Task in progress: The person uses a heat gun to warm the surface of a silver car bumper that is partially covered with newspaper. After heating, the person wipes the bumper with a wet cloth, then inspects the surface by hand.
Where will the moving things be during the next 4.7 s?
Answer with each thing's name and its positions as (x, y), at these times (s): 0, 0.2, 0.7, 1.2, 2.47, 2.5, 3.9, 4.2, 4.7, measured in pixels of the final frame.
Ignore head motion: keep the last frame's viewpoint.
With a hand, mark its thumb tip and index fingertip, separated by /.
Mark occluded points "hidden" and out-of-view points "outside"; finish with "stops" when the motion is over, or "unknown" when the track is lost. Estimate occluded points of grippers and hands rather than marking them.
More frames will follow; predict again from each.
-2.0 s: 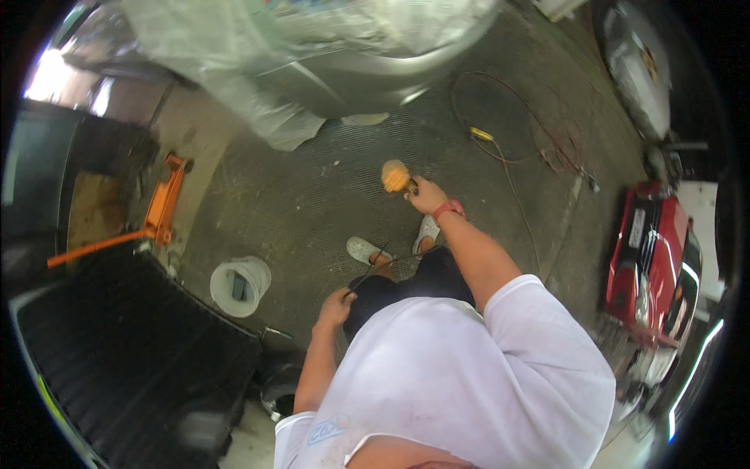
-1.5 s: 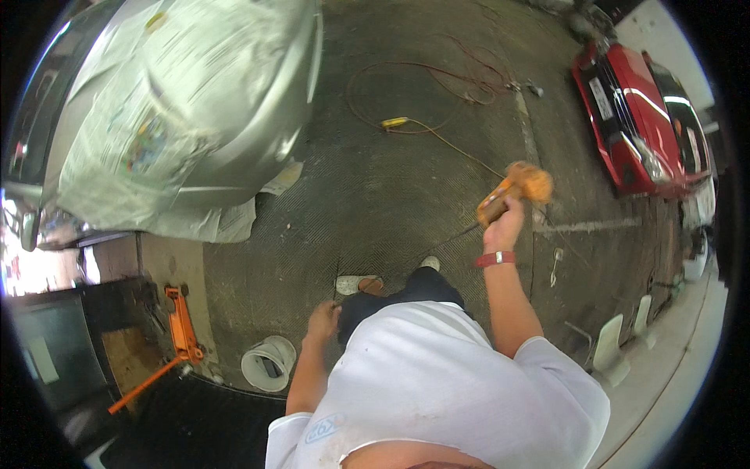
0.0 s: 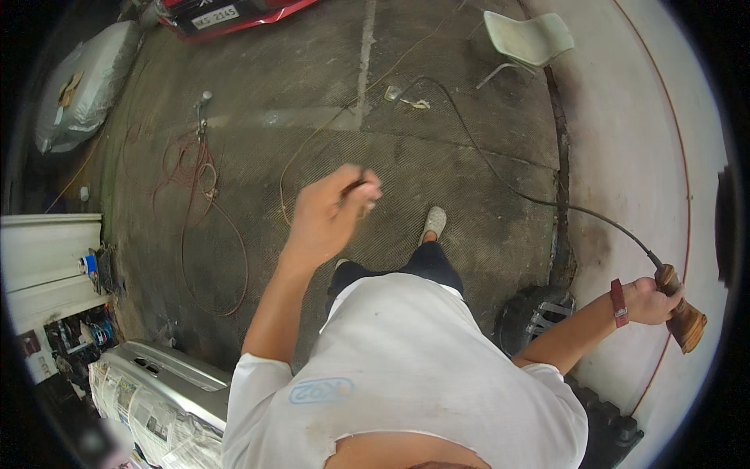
orange heat gun: (681, 314) (688, 270) (681, 186) (663, 125) (514, 136) stops
yellow extension cord: (285, 211) (285, 211) (526, 119) (490, 146) stops
left hand: (371, 184)/(371, 184) (515, 122)/(505, 125) (558, 83)/(554, 87) (488, 132)/(480, 130) (521, 284)/(513, 289) (524, 284)/(515, 289) (570, 284)/(554, 285) (672, 255)/(667, 250) (654, 318)/(658, 312)
right hand: (679, 290)/(684, 290) (675, 248)/(684, 249) (669, 186)/(672, 188) (650, 152)/(663, 138) (521, 149)/(515, 142) (521, 152)/(514, 146) (472, 142)/(460, 138) (443, 154)/(429, 149) (459, 148)/(443, 145)

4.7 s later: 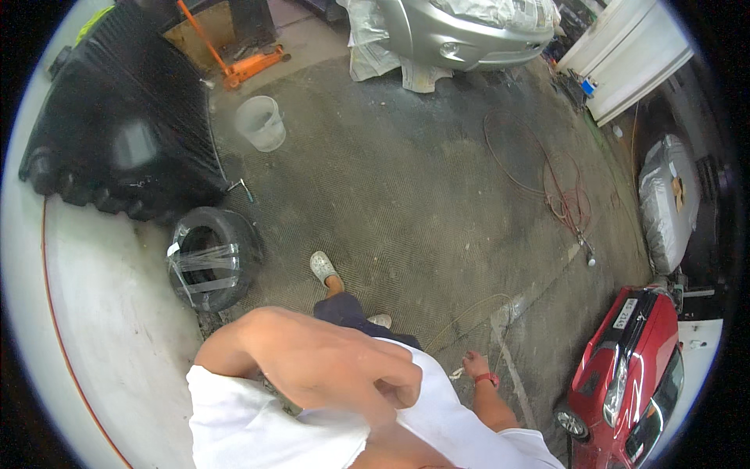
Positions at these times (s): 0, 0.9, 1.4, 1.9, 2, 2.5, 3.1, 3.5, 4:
white plastic bucket: (260, 123) (260, 123) (260, 123) (260, 123) (260, 123) (263, 127) (272, 123) (324, 120) (415, 118)
left hand: (358, 412)/(382, 423) (215, 141)/(228, 145) (240, 85)/(246, 88) (246, 66)/(256, 73) (262, 96)/(269, 104) (260, 153)/(264, 163) (272, 138)/(275, 141) (321, 138)/(323, 142) (396, 132)/(388, 129)
right hand: (464, 359)/(472, 352) (425, 325)/(429, 319) (434, 265)/(439, 262) (375, 164)/(382, 165) (363, 173)/(371, 177) (327, 202)/(339, 206) (257, 324)/(271, 336) (351, 347)/(357, 354) (430, 188)/(432, 195)

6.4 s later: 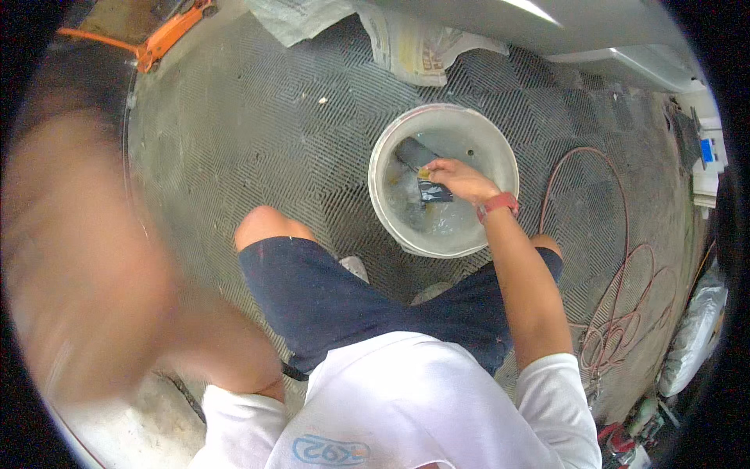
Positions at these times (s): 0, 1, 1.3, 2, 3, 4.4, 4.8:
dark wet sandpaper piece: (432, 188) hidden hidden (455, 158) stops
left hand: (24, 279)/(48, 74) (389, 154)/(380, 126) stops
right hand: (428, 178)/(422, 177) (432, 169)/(439, 152) (432, 197)/(440, 181) (466, 143)/(460, 143) (467, 141)/(462, 139) (489, 145)/(470, 129) (489, 150)/(474, 131)

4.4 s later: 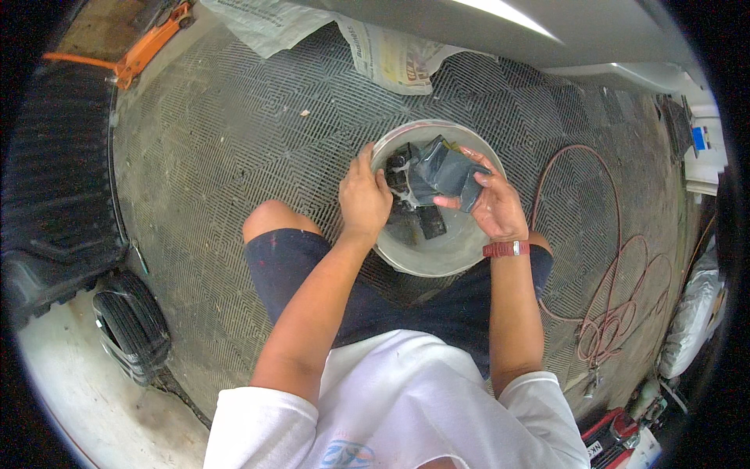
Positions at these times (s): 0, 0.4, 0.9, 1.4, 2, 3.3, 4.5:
dark wet sandpaper piece: hidden hidden hidden hidden hidden (447, 172) (434, 185)
right hand: (479, 167)/(460, 149) (479, 171)/(463, 150) (459, 182)/(459, 158) (448, 173)/(452, 160) (383, 223)/(380, 211) (467, 173)/(467, 152) (436, 183)/(432, 192)

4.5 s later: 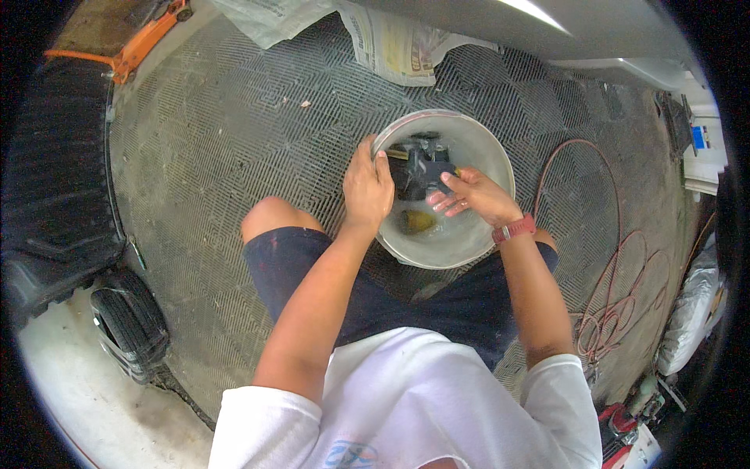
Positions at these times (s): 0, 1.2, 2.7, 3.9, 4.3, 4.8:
dark wet sandpaper piece: hidden hidden (447, 172) (414, 192) (438, 177) (418, 183)
right hand: (441, 174)/(436, 183) (442, 159)/(455, 159) (475, 147)/(451, 153) (423, 192)/(428, 174) (443, 173)/(442, 165) (445, 160)/(444, 155)

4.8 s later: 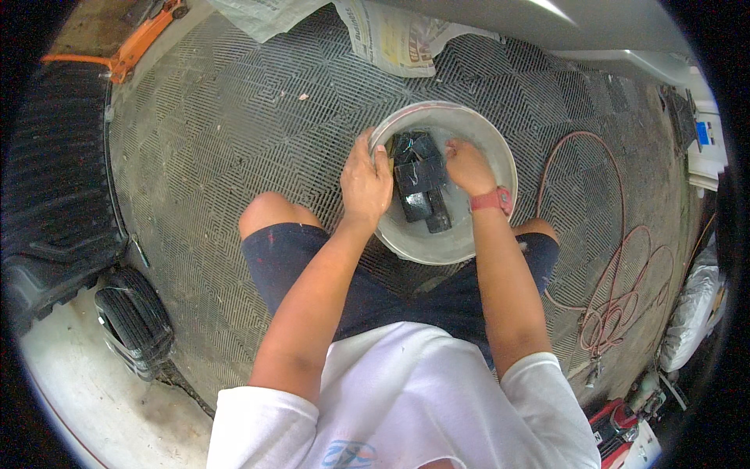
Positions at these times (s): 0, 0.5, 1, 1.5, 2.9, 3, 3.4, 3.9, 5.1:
dark sandpaper sheet with yellow back: hidden hidden (441, 182) (440, 190) (441, 176) (444, 176) (441, 160) (422, 172) (438, 170)
left hand: (379, 147)/(369, 130) (377, 149)/(367, 132) (381, 148)/(371, 132) (380, 148)/(370, 131) (379, 148)/(369, 131) (379, 147)/(369, 130) (395, 155)/(384, 135) (397, 161)/(388, 159) (404, 156)/(402, 148)
right hand: (446, 152)/(445, 147) (434, 172)/(440, 181) (448, 156)/(447, 159) (447, 168)/(437, 161) (456, 163)/(456, 158) (467, 161)/(465, 155) (460, 162)/(462, 146) (440, 156)/(431, 148) (445, 160)/(436, 144)

